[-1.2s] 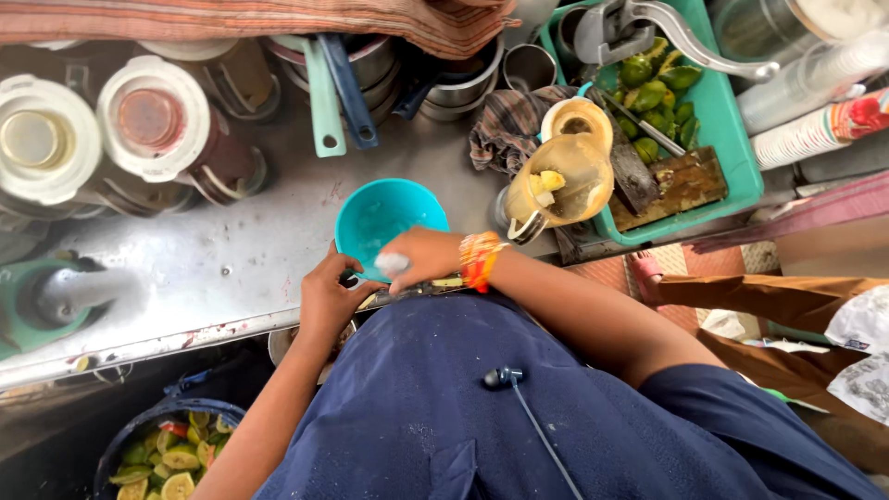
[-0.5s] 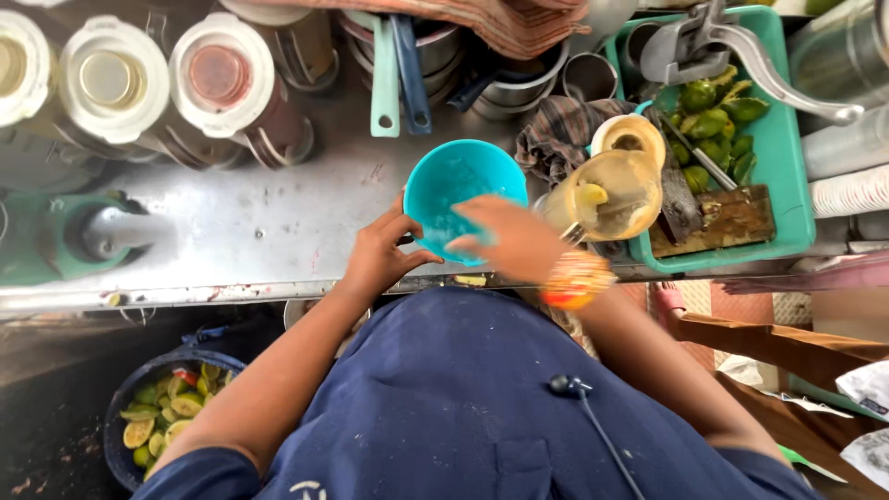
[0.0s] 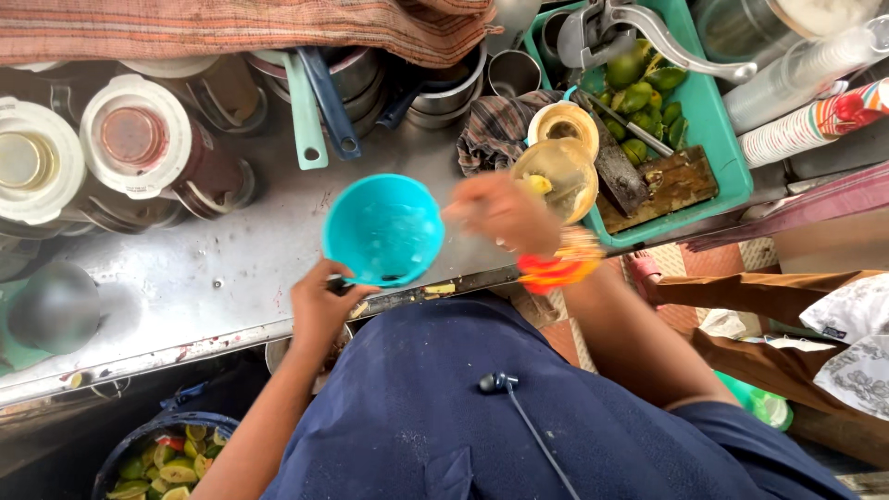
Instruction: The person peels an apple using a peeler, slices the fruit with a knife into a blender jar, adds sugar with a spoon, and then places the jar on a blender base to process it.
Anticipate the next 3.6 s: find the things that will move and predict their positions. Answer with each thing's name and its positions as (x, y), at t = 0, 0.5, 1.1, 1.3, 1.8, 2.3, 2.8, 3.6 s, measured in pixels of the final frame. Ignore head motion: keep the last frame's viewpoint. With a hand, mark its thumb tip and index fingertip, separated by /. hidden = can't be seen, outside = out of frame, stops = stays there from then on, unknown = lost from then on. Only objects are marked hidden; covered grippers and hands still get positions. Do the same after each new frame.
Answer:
teal plastic mug: (383, 231) (152, 298) (134, 296) stops
white blender lid with yellowish center: (563, 131) (563, 131) (558, 148) (581, 161) (486, 208) (463, 216) (459, 213) (459, 207)
clear blender jar with fruit pieces: (553, 185) (553, 185) (553, 185) (553, 185) (533, 247) (517, 254) (516, 255) (515, 244)
left hand: (373, 286)/(345, 278) (165, 334)/(150, 350) (136, 288)/(129, 294) (335, 252)/(351, 248) (428, 235)/(420, 262) (409, 242)/(414, 269) (408, 245)/(407, 271) (421, 240)/(416, 266)
right hand: (455, 219)/(463, 223) (630, 141)/(627, 140) (561, 159)/(567, 144) (569, 200)/(583, 168) (457, 233)/(447, 175) (433, 227)/(431, 167) (435, 240)/(430, 182) (434, 227)/(422, 161)

